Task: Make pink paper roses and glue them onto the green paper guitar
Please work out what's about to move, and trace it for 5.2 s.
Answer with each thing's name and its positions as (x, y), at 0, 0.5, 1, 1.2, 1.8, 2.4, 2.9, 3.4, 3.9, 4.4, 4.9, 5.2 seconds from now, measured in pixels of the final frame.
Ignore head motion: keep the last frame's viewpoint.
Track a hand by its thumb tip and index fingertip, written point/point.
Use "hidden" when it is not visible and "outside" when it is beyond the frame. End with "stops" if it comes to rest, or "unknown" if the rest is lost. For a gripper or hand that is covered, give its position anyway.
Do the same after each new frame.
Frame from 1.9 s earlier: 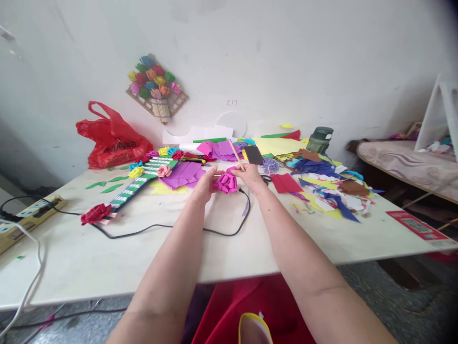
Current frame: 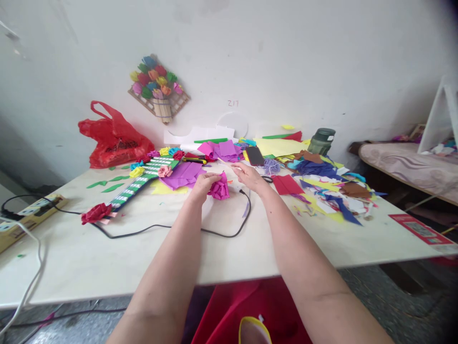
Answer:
thin wooden stick: (230, 164) (230, 173) stops
right hand: (233, 169)/(230, 171) (230, 175)/(228, 177) (230, 179)/(223, 176) (230, 180)/(223, 178) (230, 180)/(222, 178) (229, 181)/(222, 177) (229, 180)/(221, 177) (227, 178)/(225, 182) (227, 177)/(224, 179) stops

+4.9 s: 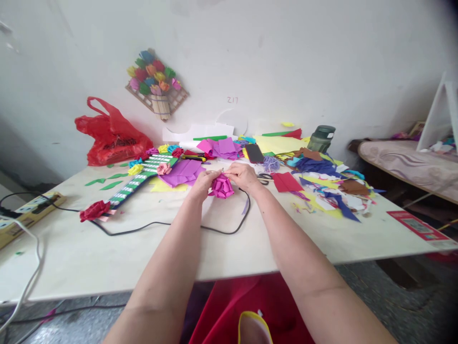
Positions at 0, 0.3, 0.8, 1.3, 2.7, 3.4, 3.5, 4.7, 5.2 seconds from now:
left hand: (222, 171)/(218, 180) (223, 173)/(218, 180) (224, 175)/(222, 179) (222, 172)/(219, 178) (221, 173)/(222, 177) (227, 181)/(223, 175) (226, 181)/(223, 174) (225, 180)/(223, 174) (221, 174)/(223, 173)

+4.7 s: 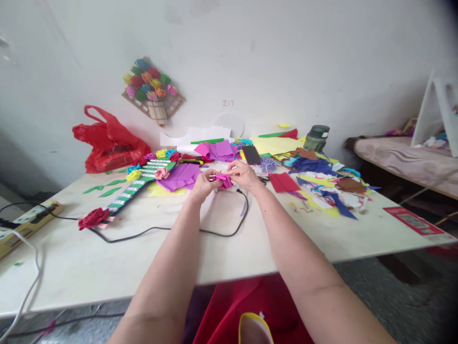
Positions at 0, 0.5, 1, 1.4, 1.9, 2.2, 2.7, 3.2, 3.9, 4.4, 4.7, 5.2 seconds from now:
pink paper rose: (223, 182) (223, 181) (222, 181) (213, 172) (208, 171) (200, 169) (209, 172) (214, 174) stops
thin wooden stick: (226, 174) (226, 172) (225, 173) (225, 159) (220, 158) (208, 154) (218, 160) (217, 164) stops
white corded hot glue gun: hidden hidden hidden (224, 186) (221, 185) (234, 179) (238, 162) (235, 165) stops
left hand: (223, 183)/(220, 177) (218, 177)/(221, 176) (219, 170)/(218, 180) (203, 163)/(206, 175) (198, 165)/(203, 174) (189, 166)/(195, 171) (201, 168)/(204, 174) (206, 168)/(209, 175) stops
right hand: (229, 175)/(222, 175) (229, 175)/(223, 174) (231, 174)/(224, 173) (237, 171)/(229, 167) (229, 192)/(224, 180) (242, 183)/(239, 180) (236, 174)/(240, 177) (233, 176)/(238, 180) stops

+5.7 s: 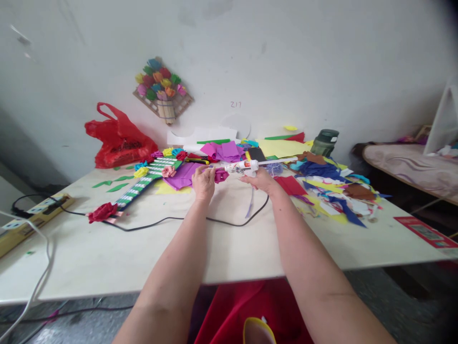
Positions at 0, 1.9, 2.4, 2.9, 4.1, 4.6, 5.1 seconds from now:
pink paper rose: (221, 175) hidden (226, 181) (228, 183) (225, 181) (228, 184) (229, 185)
thin wooden stick: (222, 165) (228, 164) (233, 173) (235, 175) stops
white corded hot glue gun: (242, 166) (240, 184) (240, 184) (240, 184) (240, 184) hidden hidden
right hand: (239, 179)/(244, 178) (237, 172)/(237, 168) (237, 177)/(234, 175) (236, 178)/(235, 176) (238, 178)/(233, 175) (235, 179)/(227, 176) (235, 180)/(230, 178)

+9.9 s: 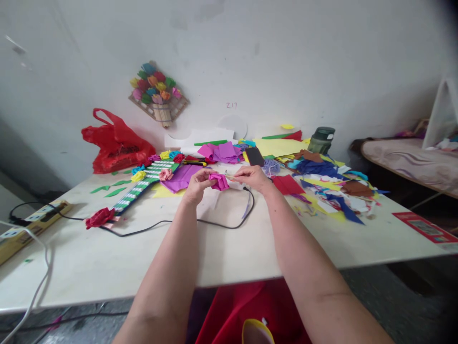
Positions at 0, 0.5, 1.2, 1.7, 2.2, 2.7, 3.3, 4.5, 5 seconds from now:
thin wooden stick: (230, 176) (231, 176) (231, 177) (230, 177) (230, 177) (230, 175) (231, 175) (234, 175) (235, 166)
left hand: (217, 181)/(215, 174) (218, 182)/(216, 175) (217, 183)/(216, 175) (217, 183)/(215, 175) (215, 182)/(214, 175) (214, 180)/(213, 175) (215, 181)/(213, 174) (209, 176)/(207, 170) (211, 175)/(208, 170)

